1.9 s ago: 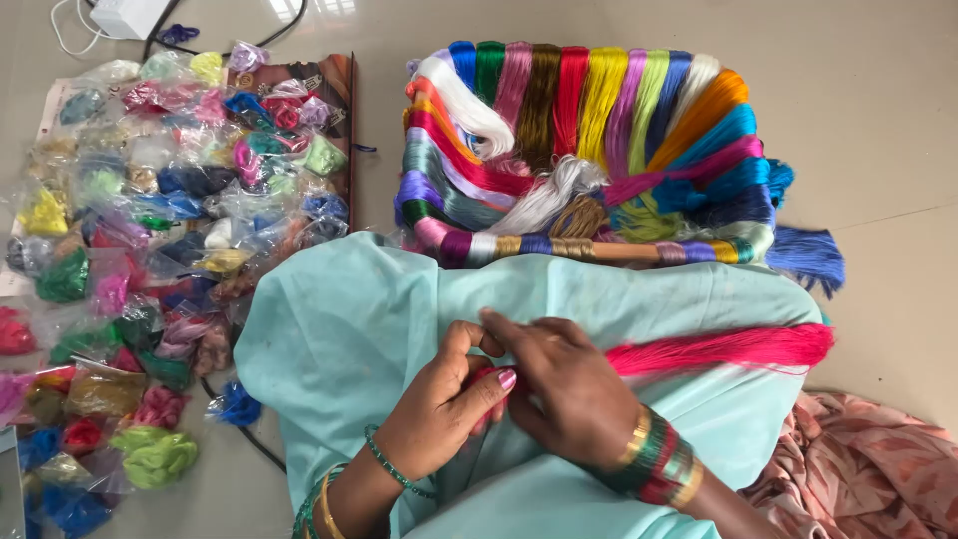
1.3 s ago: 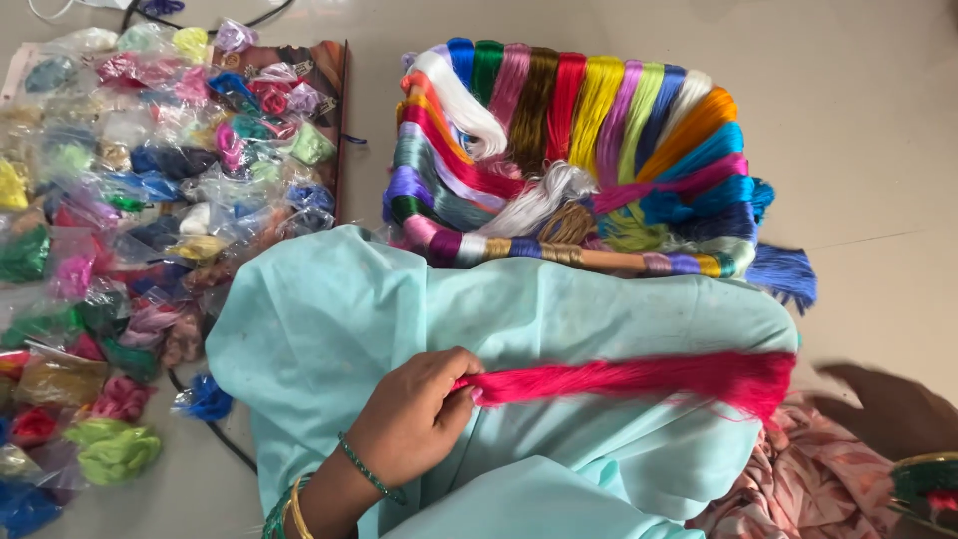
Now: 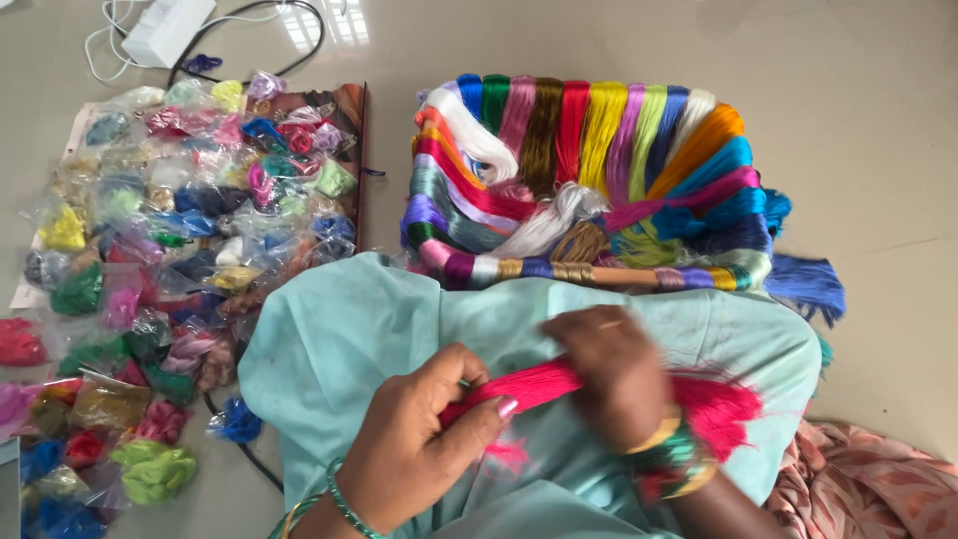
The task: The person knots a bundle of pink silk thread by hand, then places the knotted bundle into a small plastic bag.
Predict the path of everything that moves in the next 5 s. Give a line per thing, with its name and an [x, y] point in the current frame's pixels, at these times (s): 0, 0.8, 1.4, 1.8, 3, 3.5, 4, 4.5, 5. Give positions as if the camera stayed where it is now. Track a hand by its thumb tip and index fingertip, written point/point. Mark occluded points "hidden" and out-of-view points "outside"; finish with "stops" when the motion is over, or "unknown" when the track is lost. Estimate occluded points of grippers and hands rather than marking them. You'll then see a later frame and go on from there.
pink silk thread bundle: [566, 377] [637, 356] [615, 362] [633, 361] [602, 376] [657, 375] [645, 408] [674, 430] [651, 453]
left hand: [501, 405]/[486, 397] [556, 429]/[543, 426] [485, 352]/[489, 360] [525, 403]/[526, 403] [495, 373]/[498, 378] [536, 382]/[534, 381] [536, 415]/[528, 406] [579, 423]/[577, 407] [533, 483]/[536, 463]
right hand: [566, 366]/[545, 322] [521, 437]/[510, 342] [858, 404]/[870, 350] [527, 416]/[493, 341] [732, 355]/[719, 315] [788, 377]/[783, 316] [714, 404]/[692, 393] [765, 450]/[732, 423] [736, 385]/[702, 345]

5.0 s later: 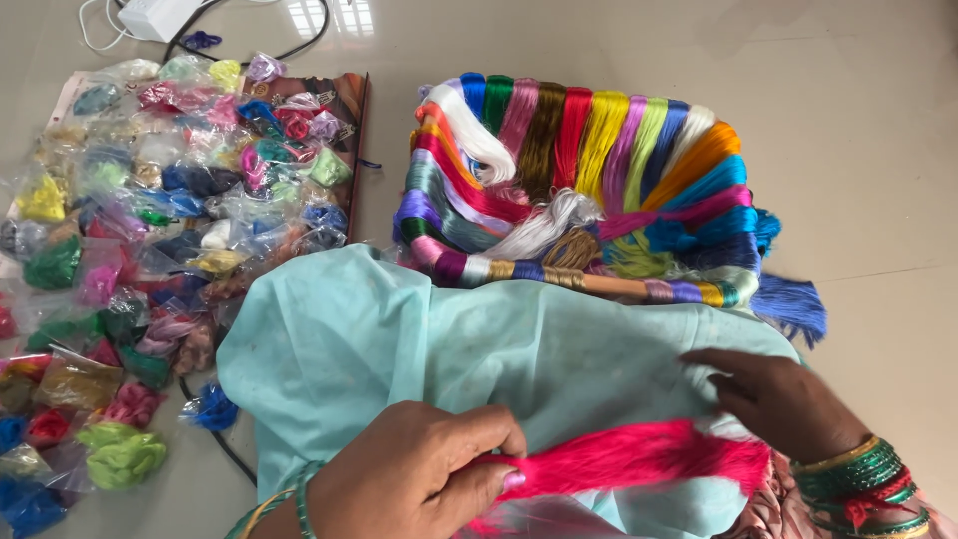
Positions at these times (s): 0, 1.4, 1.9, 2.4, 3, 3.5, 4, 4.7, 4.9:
pink silk thread bundle: [621, 455] [606, 363] [602, 363] [621, 381] [642, 406] [643, 398] [665, 400] [629, 389] [604, 385]
left hand: [502, 479]/[507, 459] [491, 367]/[490, 354] [462, 377]/[457, 359] [507, 393]/[506, 369] [481, 411]/[488, 395] [513, 424]/[511, 401] [515, 416]/[503, 411] [504, 420]/[493, 375] [487, 412]/[465, 394]
right hand: [711, 396]/[681, 355] [723, 341]/[743, 282] [777, 337]/[781, 314] [621, 397]/[638, 317] [828, 422]/[820, 376] [507, 429]/[486, 338] [825, 418]/[809, 384] [568, 387]/[536, 352] [753, 380]/[749, 340]

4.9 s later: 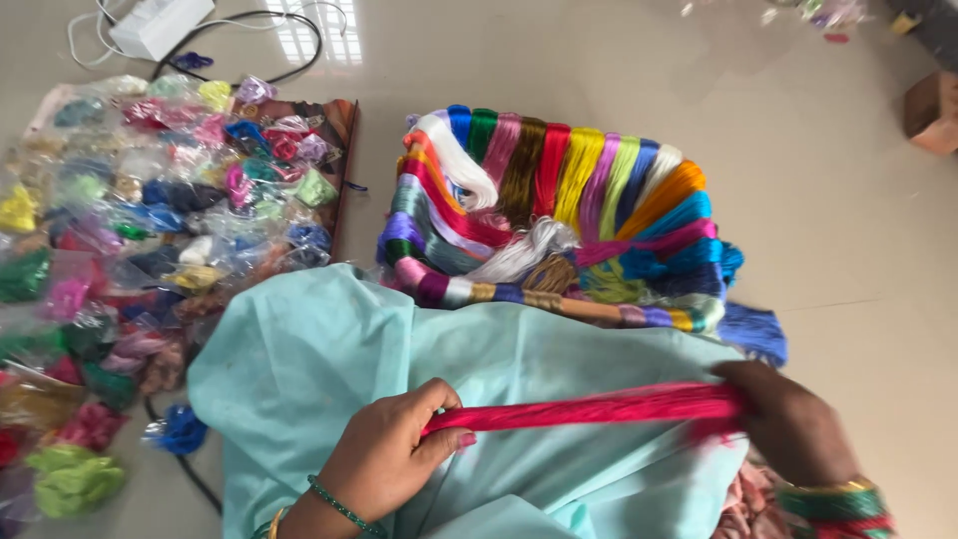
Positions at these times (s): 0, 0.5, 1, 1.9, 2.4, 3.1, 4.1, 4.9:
pink silk thread bundle: [584, 410] [610, 425] [586, 418] [566, 400] [607, 404] [577, 407] [608, 417] [636, 432]
left hand: [472, 437]/[451, 419] [503, 453]/[496, 434] [469, 405]/[457, 406] [434, 382]/[426, 392] [490, 425]/[477, 421] [455, 383]/[452, 390] [486, 423]/[477, 399] [486, 444]/[478, 428]
right hand: [723, 406]/[718, 368] [633, 413]/[612, 346] [750, 435]/[720, 407] [728, 416]/[717, 370] [511, 461]/[502, 354] [814, 414]/[827, 372] [782, 437]/[798, 370] [814, 438]/[796, 395]

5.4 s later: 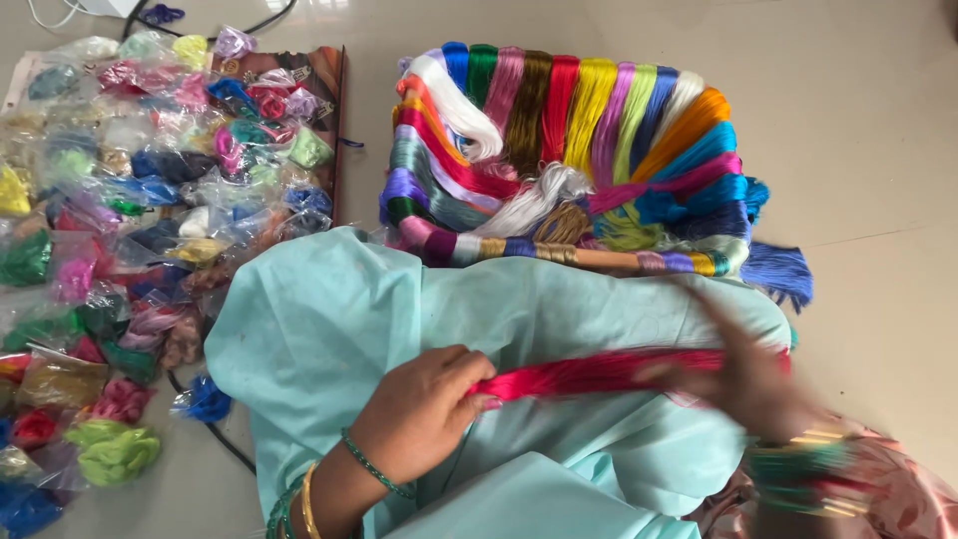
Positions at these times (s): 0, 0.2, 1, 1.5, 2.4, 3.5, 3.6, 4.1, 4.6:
pink silk thread bundle: [617, 370] [630, 386] [646, 385] [650, 390] [640, 393] [603, 327] [595, 325] [598, 332] [630, 327]
left hand: [486, 400]/[483, 384] [464, 402]/[458, 381] [492, 411]/[491, 390] [483, 400]/[475, 385] [463, 393]/[458, 376] [445, 313]/[446, 297] [441, 323]/[442, 305] [433, 355]/[444, 338] [487, 378]/[499, 356]
right hand: [671, 387]/[673, 288] [527, 441]/[515, 412] [533, 428]/[522, 335] [839, 388]/[815, 384] [856, 388]/[831, 365] [776, 340]/[770, 324] [764, 345]/[771, 315] [782, 362]/[815, 348] [536, 397]/[540, 277]

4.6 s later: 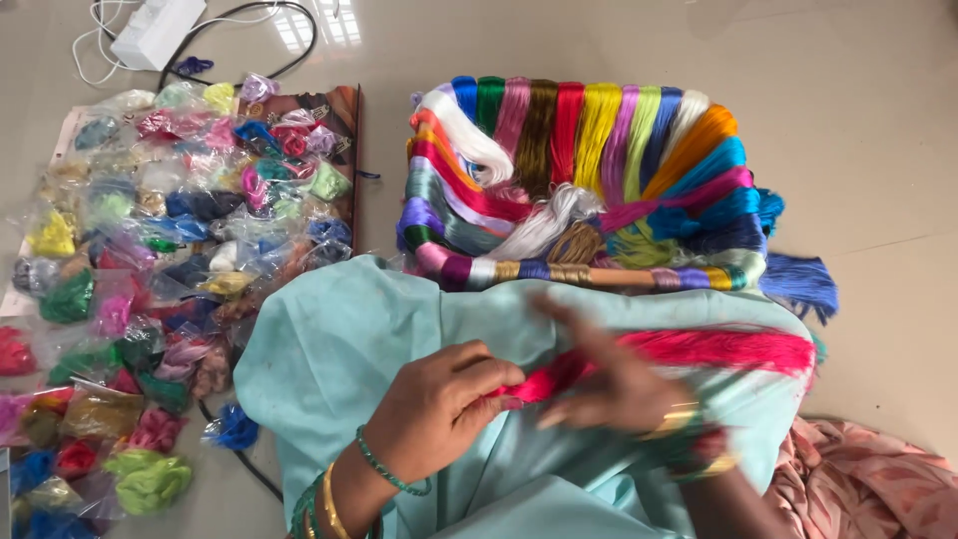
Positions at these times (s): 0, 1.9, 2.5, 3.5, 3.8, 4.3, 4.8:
pink silk thread bundle: [644, 347] [555, 363] [553, 360] [606, 383] [614, 372] [622, 380] [658, 396]
left hand: [505, 401]/[516, 380] outside [368, 215]/[481, 163] [466, 390]/[457, 387] [496, 379]/[485, 375] [496, 389]/[470, 349] [539, 432]/[544, 394]
right hand: [555, 419]/[553, 300] [711, 340]/[705, 322] [714, 339]/[708, 321] [824, 361]/[807, 335] [715, 366]/[729, 285] [784, 373]/[752, 342] [674, 429]/[679, 305]

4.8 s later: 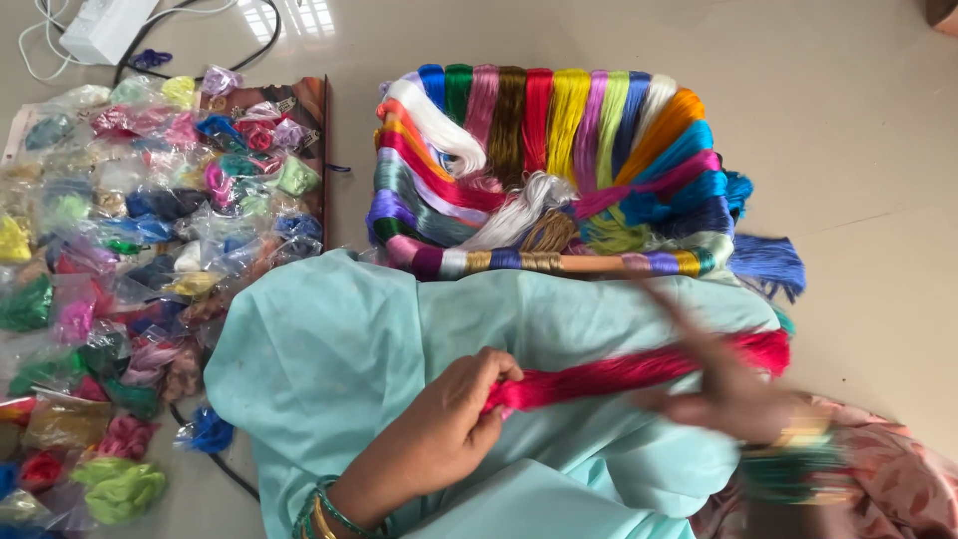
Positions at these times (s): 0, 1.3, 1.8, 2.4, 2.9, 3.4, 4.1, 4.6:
pink silk thread bundle: [621, 373] [575, 342] [594, 358] [610, 353] [621, 348] [639, 366] [572, 354] [610, 349]
left hand: [505, 415]/[508, 376] [438, 368]/[443, 337] [460, 375]/[471, 336] [448, 369]/[452, 342] [476, 378]/[483, 337] [478, 391]/[482, 367] [439, 387]/[448, 365] [457, 371]/[466, 352]
right hand: [639, 406]/[642, 283] [663, 359]/[628, 326] [707, 348]/[703, 283] [803, 340]/[774, 317] [521, 403]/[511, 297] [810, 338]/[792, 311] [620, 363]/[590, 337] [788, 361]/[802, 286]

